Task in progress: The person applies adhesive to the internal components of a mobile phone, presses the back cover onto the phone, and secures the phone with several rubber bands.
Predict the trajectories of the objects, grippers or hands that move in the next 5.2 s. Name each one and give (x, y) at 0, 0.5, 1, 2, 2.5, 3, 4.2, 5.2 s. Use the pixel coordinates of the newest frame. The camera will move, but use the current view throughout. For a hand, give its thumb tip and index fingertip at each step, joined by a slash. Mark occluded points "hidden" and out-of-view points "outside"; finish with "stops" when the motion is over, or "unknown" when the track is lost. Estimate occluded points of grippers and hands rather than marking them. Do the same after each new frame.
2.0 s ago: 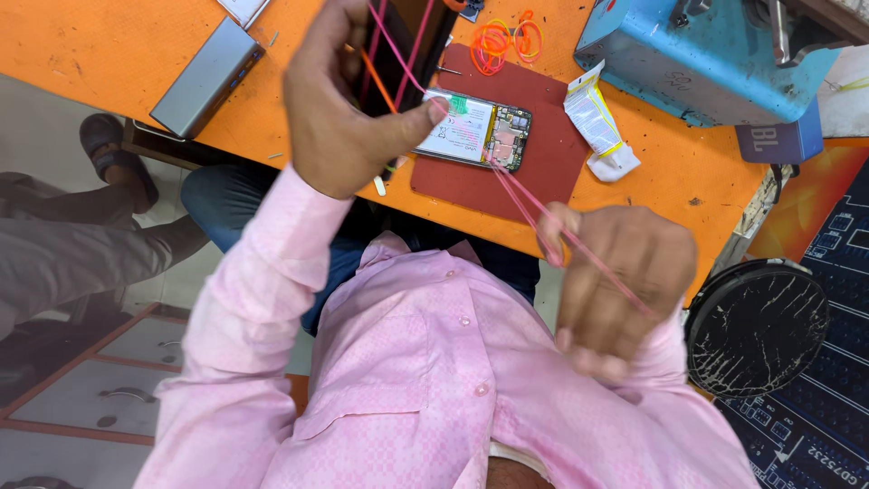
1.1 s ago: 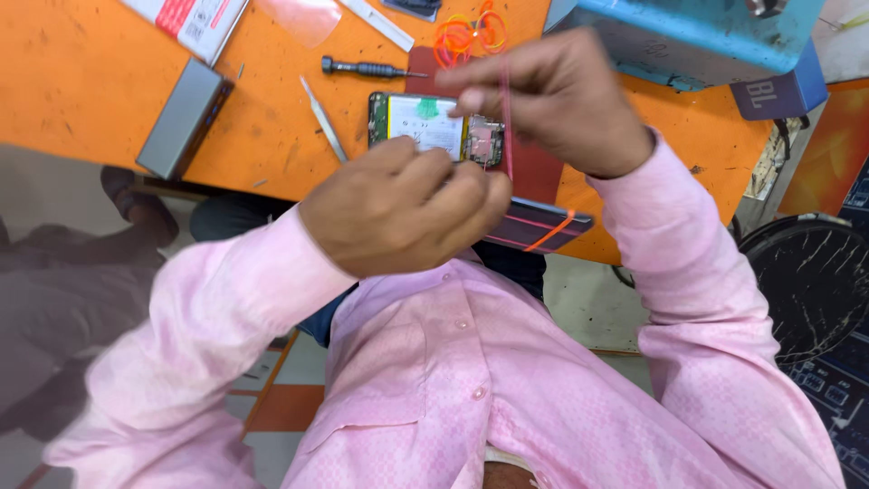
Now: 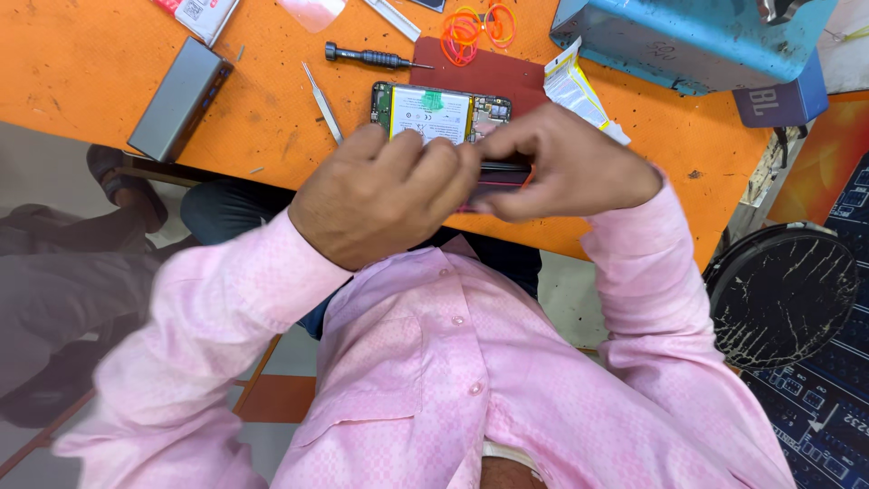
black phone wrapped in rubber bands: (486, 177) (461, 133) (467, 123) (351, 84) hidden hidden (90, 28) hidden
pink rubber band: (500, 183) (456, 152) (459, 148) (359, 98) hidden hidden hidden hidden
open phone with exposed battery: (440, 117) (440, 117) (440, 117) (440, 117) (440, 117) (440, 117) (462, 133) (430, 124)
metal tweezers: (323, 105) (323, 105) (323, 105) (323, 105) (323, 105) (323, 105) (323, 105) (285, 81)
left hand: (446, 190)/(455, 143) (489, 225)/(429, 85) (490, 209)/(413, 80) (388, 153)/(304, 55) (76, 33)/(6, 10) (67, 32)/(7, 14) (423, 189)/(426, 110) (313, 136)/(319, 116)
right hand: (485, 213)/(479, 192) (498, 192)/(514, 171) (503, 179)/(513, 162) (469, 170)/(455, 130) (550, 136)/(548, 104) (524, 167)/(545, 114) (515, 178)/(524, 102) (501, 173)/(507, 84)

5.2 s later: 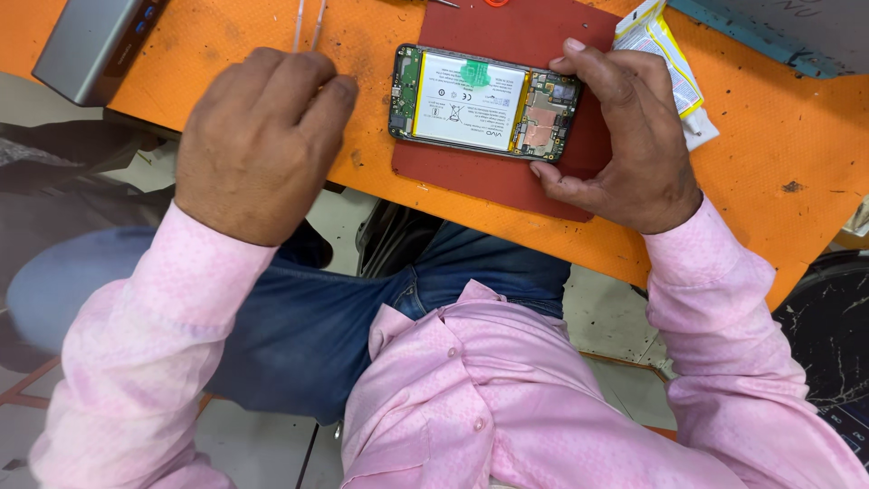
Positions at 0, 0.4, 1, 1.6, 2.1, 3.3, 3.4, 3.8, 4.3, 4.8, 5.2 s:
open phone with exposed battery: (483, 105) (484, 114) (506, 143) (521, 146) (520, 146) (514, 151) (513, 152) (523, 142) (518, 143) (517, 147) (522, 150)
metal tweezers: (307, 41) (326, 52) stops
left hand: (334, 110)/(343, 86) (435, 158)/(439, 55) (470, 245)/(476, 196) (482, 185)/(482, 141) (484, 177)/(480, 137) (481, 180)/(480, 132) stops
right hand: (545, 161)/(575, 56) (550, 165)/(578, 51) (559, 112)/(569, 58) (539, 123)/(552, 98) (540, 126)/(546, 103) (508, 123)/(510, 98) (508, 122)/(512, 99) (533, 122)/(543, 105) (515, 121)/(521, 97) (525, 133)/(516, 109) (521, 130)/(523, 100)

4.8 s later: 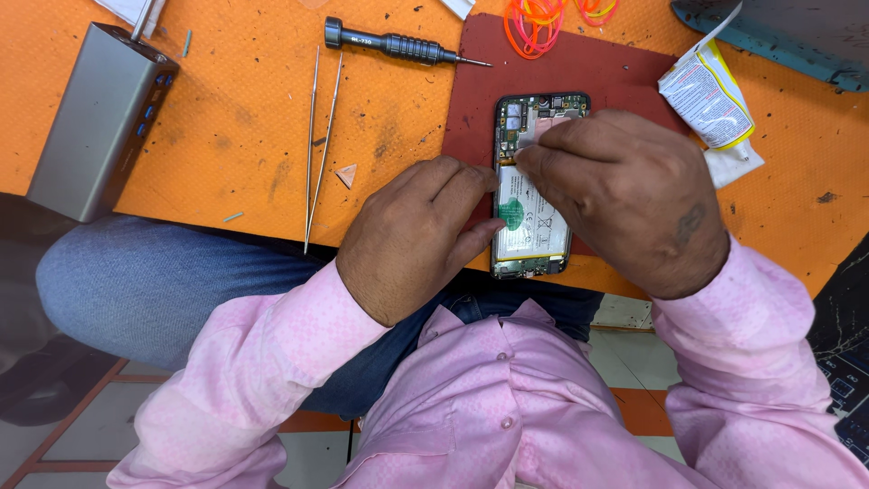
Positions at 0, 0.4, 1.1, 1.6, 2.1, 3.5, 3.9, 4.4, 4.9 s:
open phone with exposed battery: (530, 190) (535, 191) (531, 189) (538, 184) (539, 186) (541, 187) (538, 185) (538, 183) (528, 169)
left hand: (497, 233)/(493, 183) (497, 233)/(493, 183) (496, 233)/(492, 183) (493, 232)/(490, 182) (494, 231)/(490, 181) (494, 237)/(492, 185) (492, 233)/(490, 183) (493, 231)/(491, 184) (330, 144)/(291, 131)
right hand: (539, 182)/(529, 159) (533, 172)/(535, 142) (538, 179)/(526, 156) (590, 165)/(594, 138) (573, 163)/(588, 146) (593, 158)/(597, 137) (583, 181)/(578, 154) (571, 190)/(575, 156) (493, 223)/(575, 120)

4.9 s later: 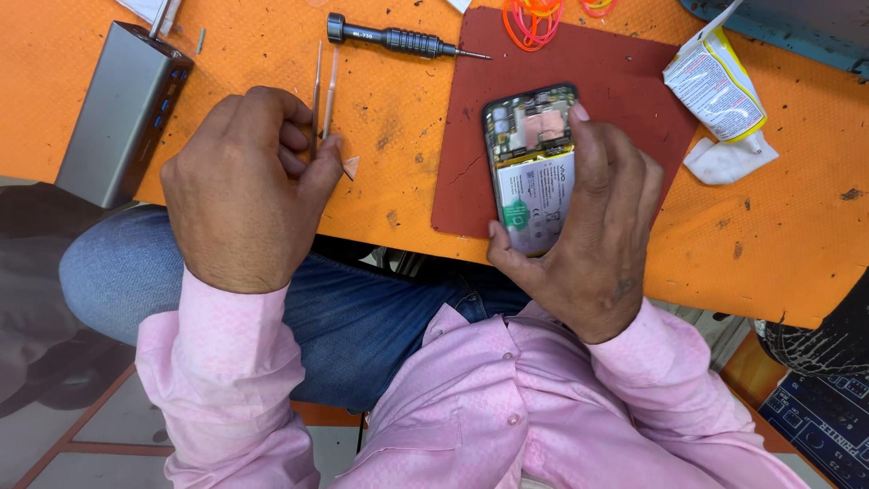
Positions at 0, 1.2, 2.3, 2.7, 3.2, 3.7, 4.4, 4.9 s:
open phone with exposed battery: (534, 170) (592, 171) (592, 171) (557, 177) (554, 176) (563, 183) (583, 180) (583, 180)
metal tweezers: (323, 133) (170, 30) (360, 130) (366, 76) (417, 67) (440, 55) (459, 117) (398, 54)
left hand: (338, 144)/(300, 130) (218, 73)/(135, 43) (433, 175)/(414, 124) (410, 95)/(408, 66) (472, 110)/(478, 78) (481, 111)/(490, 85) (527, 145)/(532, 119) (477, 91)/(474, 67)
right hand: (499, 224)/(581, 120) (373, 195)/(377, 182) (501, 177)/(500, 146) (539, 227)/(596, 110) (545, 223)/(570, 121) (556, 231)/(571, 129) (578, 150)/(599, 144) (596, 157)/(649, 83)

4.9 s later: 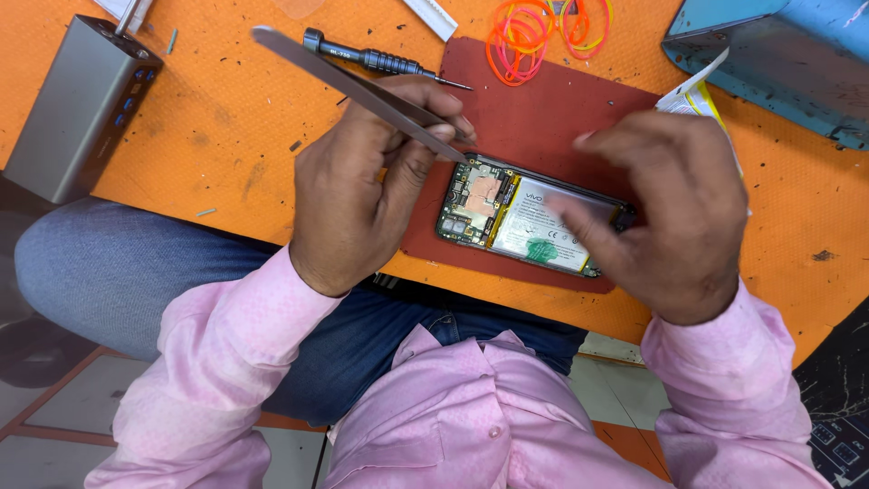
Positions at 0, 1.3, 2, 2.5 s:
metal tweezers: (361, 94) (493, 77) (513, 92) (310, 188)
left hand: (439, 132)/(437, 111) (469, 127)/(482, 95) (492, 144)/(492, 118) (382, 171)/(390, 151)
right hand: (553, 202)/(601, 139) (520, 267)/(540, 178) (519, 270)/(538, 172) (526, 254)/(522, 156)

